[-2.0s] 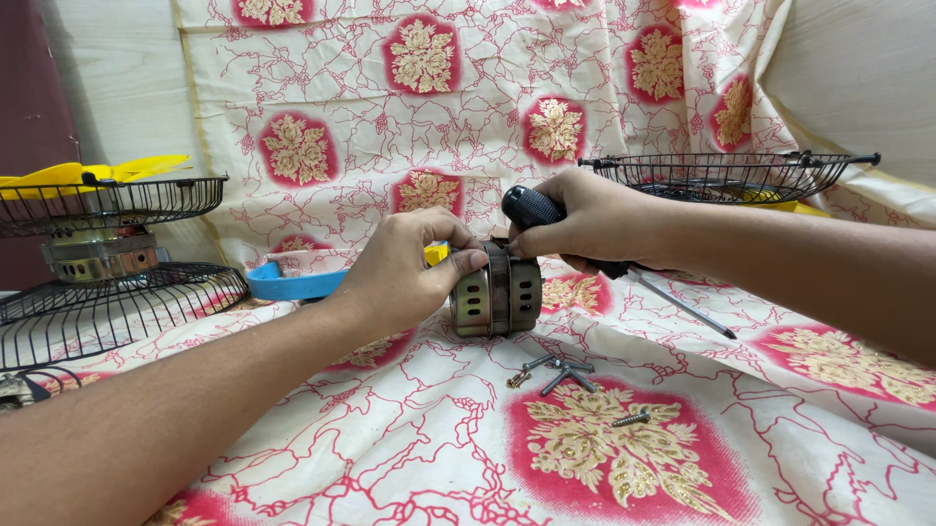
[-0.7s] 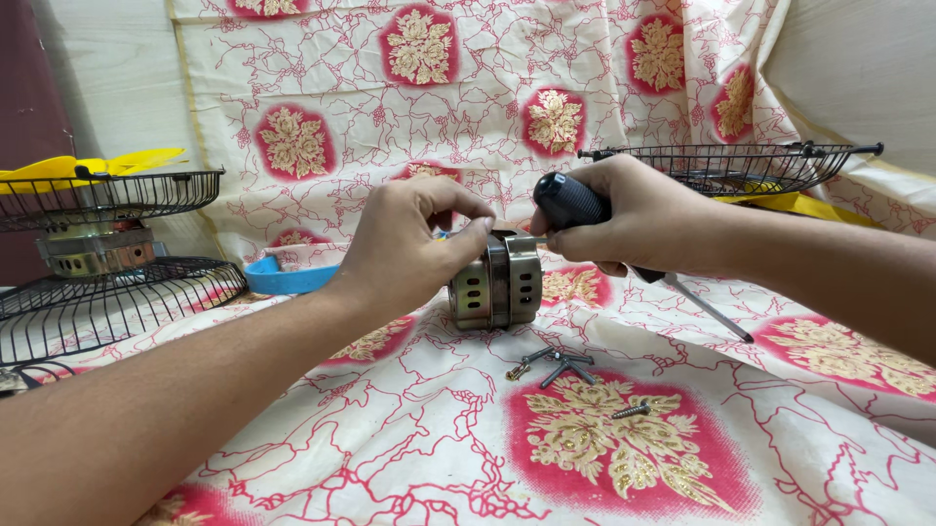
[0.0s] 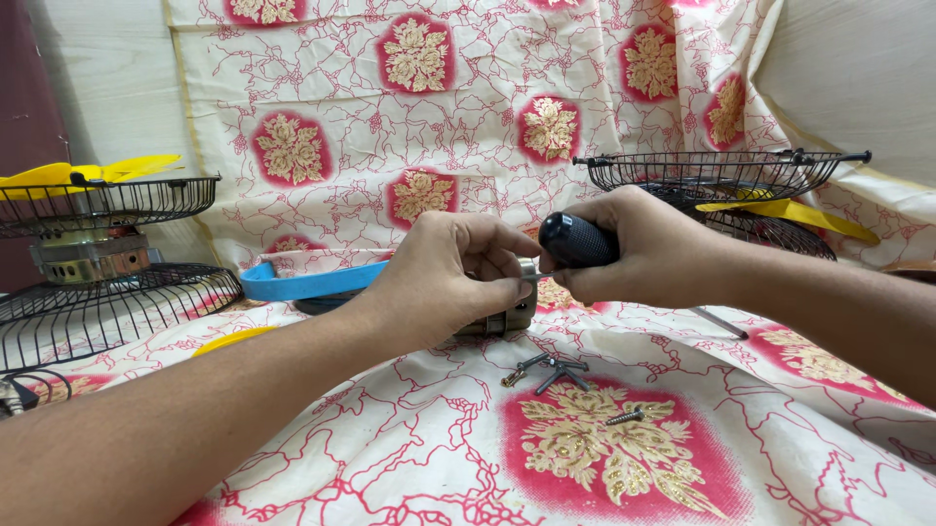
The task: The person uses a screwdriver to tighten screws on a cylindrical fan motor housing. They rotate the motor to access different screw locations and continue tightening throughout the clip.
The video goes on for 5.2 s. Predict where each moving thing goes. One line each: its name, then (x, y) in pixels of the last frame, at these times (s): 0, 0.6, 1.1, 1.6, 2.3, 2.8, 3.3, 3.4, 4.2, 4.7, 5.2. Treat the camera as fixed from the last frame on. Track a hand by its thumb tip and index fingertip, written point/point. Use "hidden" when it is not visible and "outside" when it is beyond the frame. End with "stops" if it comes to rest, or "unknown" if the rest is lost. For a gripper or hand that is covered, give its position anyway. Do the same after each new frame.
left hand: (521, 289)/(536, 261) (530, 297)/(538, 267) (524, 274)/(532, 262) (519, 270)/(522, 254) (521, 268)/(520, 261) (524, 271)/(521, 268) stops
right hand: (569, 291)/(558, 278) (573, 299)/(566, 287) (563, 280)/(565, 265) (557, 276)/(566, 257) (551, 286)/(563, 263) (549, 290)/(555, 259) (548, 287)/(552, 254) (550, 281)/(555, 254) (553, 290)/(550, 261) (553, 292)/(553, 260) (556, 282)/(550, 252)

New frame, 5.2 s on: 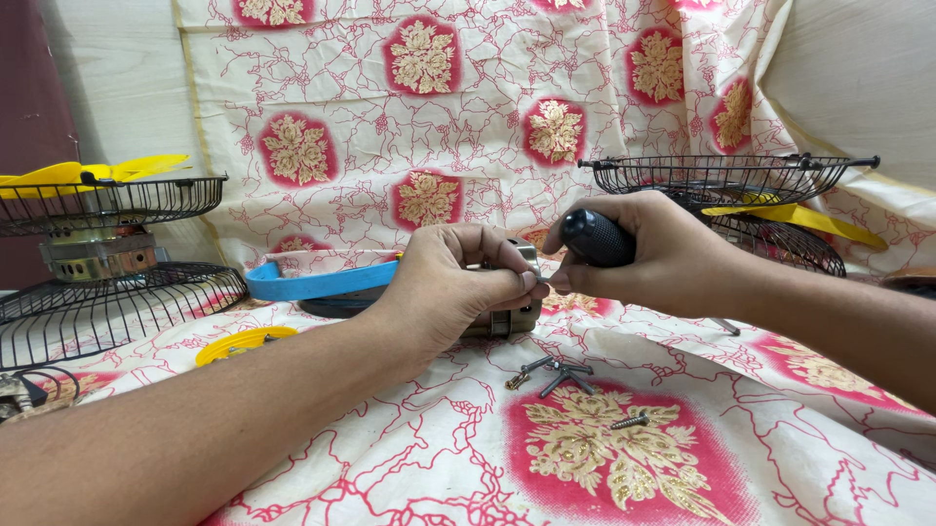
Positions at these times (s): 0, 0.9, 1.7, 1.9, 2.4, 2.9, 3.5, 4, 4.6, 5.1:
black-handled screwdriver: (600, 240) (596, 247) (599, 244) (596, 250) (602, 245) (596, 254) (599, 250) (600, 252) (598, 252) (602, 293)
silver bolt: (544, 279) (549, 282) (546, 285) (550, 286) (548, 285) (552, 288) (550, 284) (552, 292) (553, 294) (558, 349)
left hand: (528, 281)/(525, 275) (534, 282)/(528, 278) (534, 284)/(527, 280) (534, 283)/(527, 281) (534, 286)/(524, 282) (538, 287)/(529, 282) (531, 287)/(522, 281) (537, 293)/(533, 289) (539, 301)/(531, 295) (474, 227)/(471, 223)
right hand: (560, 288)/(554, 258) (561, 300)/(556, 267) (561, 290)/(551, 261) (565, 299)/(553, 270) (563, 292)/(547, 264) (565, 304)/(552, 272) (564, 302)/(549, 260) (567, 299)/(553, 273) (568, 306)/(555, 274) (579, 355)/(551, 323)

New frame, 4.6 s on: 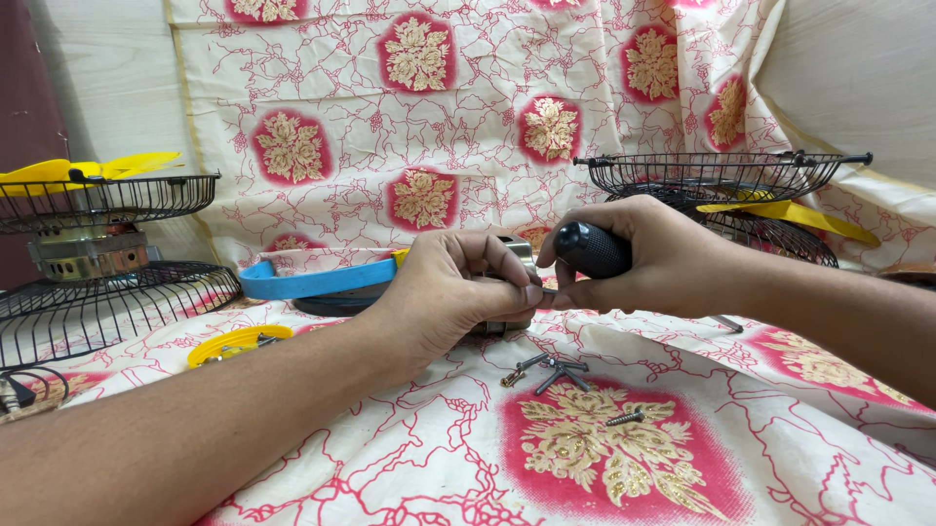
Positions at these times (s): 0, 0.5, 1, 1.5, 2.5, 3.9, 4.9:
cylindrical metal fan motor: (499, 324) (499, 324) (490, 286) (491, 285) (493, 286) (492, 288) (486, 285)
black-handled screwdriver: (594, 250) (598, 291) (578, 238) (609, 271) (616, 275) (630, 292) (634, 268)
silver bolt: (548, 292) (554, 347) (553, 366) stops
left hand: (535, 299)/(526, 294) (469, 225)/(466, 220) (452, 239)/(441, 305) (455, 234)/(463, 290) (469, 311)/(469, 257) (481, 282)/(462, 285) (479, 287)/(482, 241)
right hand: (564, 304)/(551, 272) (575, 353)/(547, 322) (558, 276)/(549, 263) (544, 266)/(550, 266) (555, 263)/(564, 264) (548, 283)/(554, 299) (565, 246)/(555, 264)

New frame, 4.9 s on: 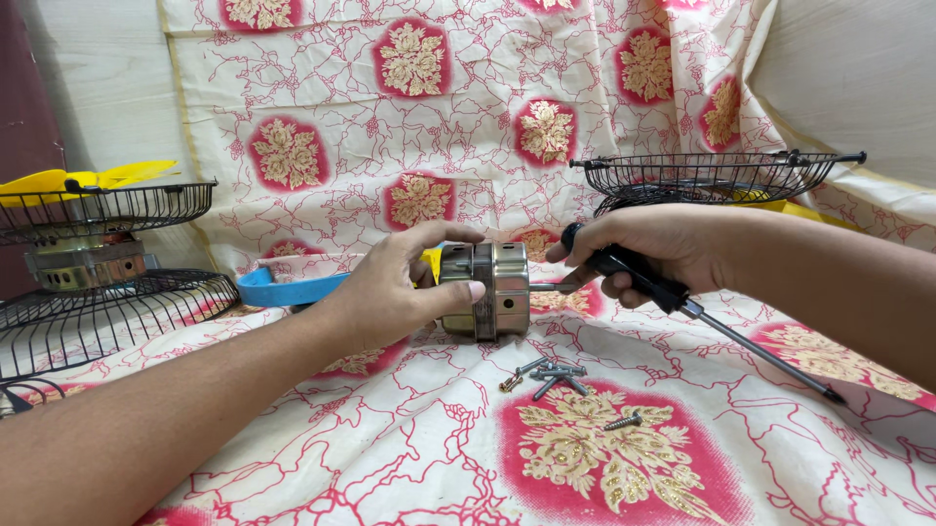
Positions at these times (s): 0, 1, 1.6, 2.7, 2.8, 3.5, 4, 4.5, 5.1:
black-handled screwdriver: (636, 272) (660, 183) (659, 227) (660, 215) (663, 223) (659, 228) (668, 209) (664, 222) (662, 224)
left hand: (479, 293)/(481, 246) (486, 280)/(474, 264) (458, 265)/(460, 259) (446, 261)/(449, 258) (445, 261)/(450, 259) (449, 264)/(450, 262) (461, 260)/(461, 260) (449, 261)/(451, 258) (443, 263)/(453, 237)
right hand: (566, 250)/(556, 268) (694, 138)/(684, 165) (688, 191)/(668, 212) (690, 160)/(661, 211) (690, 184)/(685, 239) (682, 195)/(675, 228) (687, 212)/(673, 195) (707, 175)/(672, 204) (723, 178)/(683, 206)

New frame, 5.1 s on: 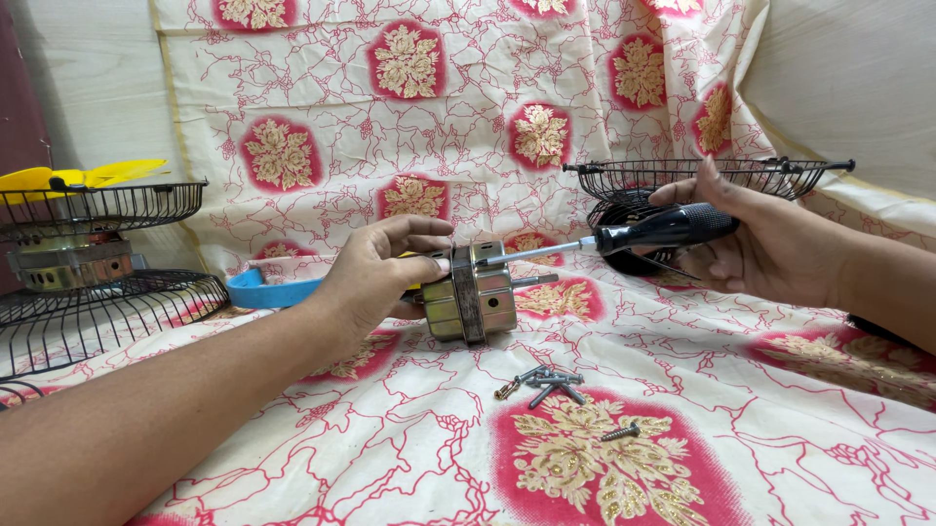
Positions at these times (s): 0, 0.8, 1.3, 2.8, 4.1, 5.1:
right hand: (719, 184)/(679, 211) (684, 193)/(669, 194) (679, 180)/(673, 205) (701, 171)/(652, 213) (683, 186)/(675, 200) (681, 185)/(662, 204)

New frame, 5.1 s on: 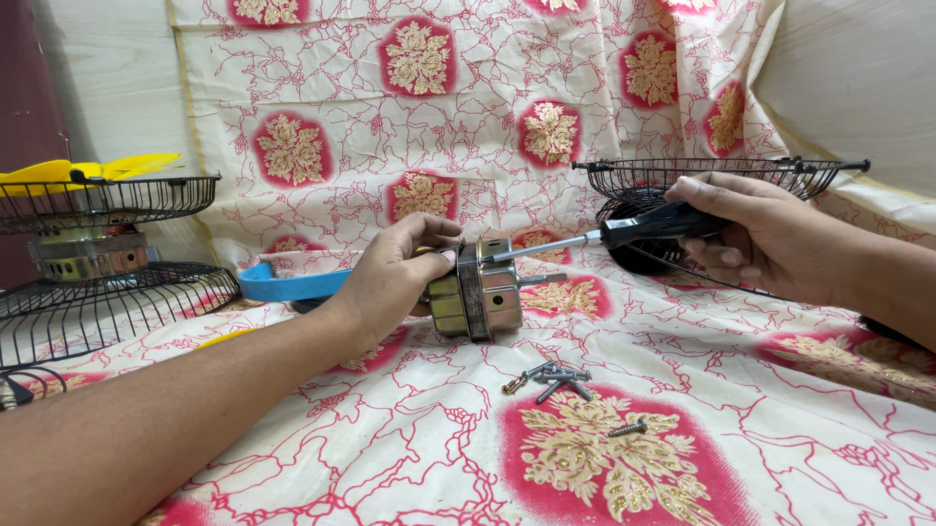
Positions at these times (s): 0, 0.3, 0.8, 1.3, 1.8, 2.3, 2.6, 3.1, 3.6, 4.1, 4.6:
right hand: (691, 185)/(671, 204) (700, 203)/(685, 195) (701, 213)/(683, 192) (700, 212)/(680, 191) (711, 205)/(685, 180) (704, 187)/(675, 178) (701, 174)/(672, 206) (699, 173)/(660, 215) (705, 171)/(660, 212) (703, 185)/(668, 207) (714, 184)/(675, 200)

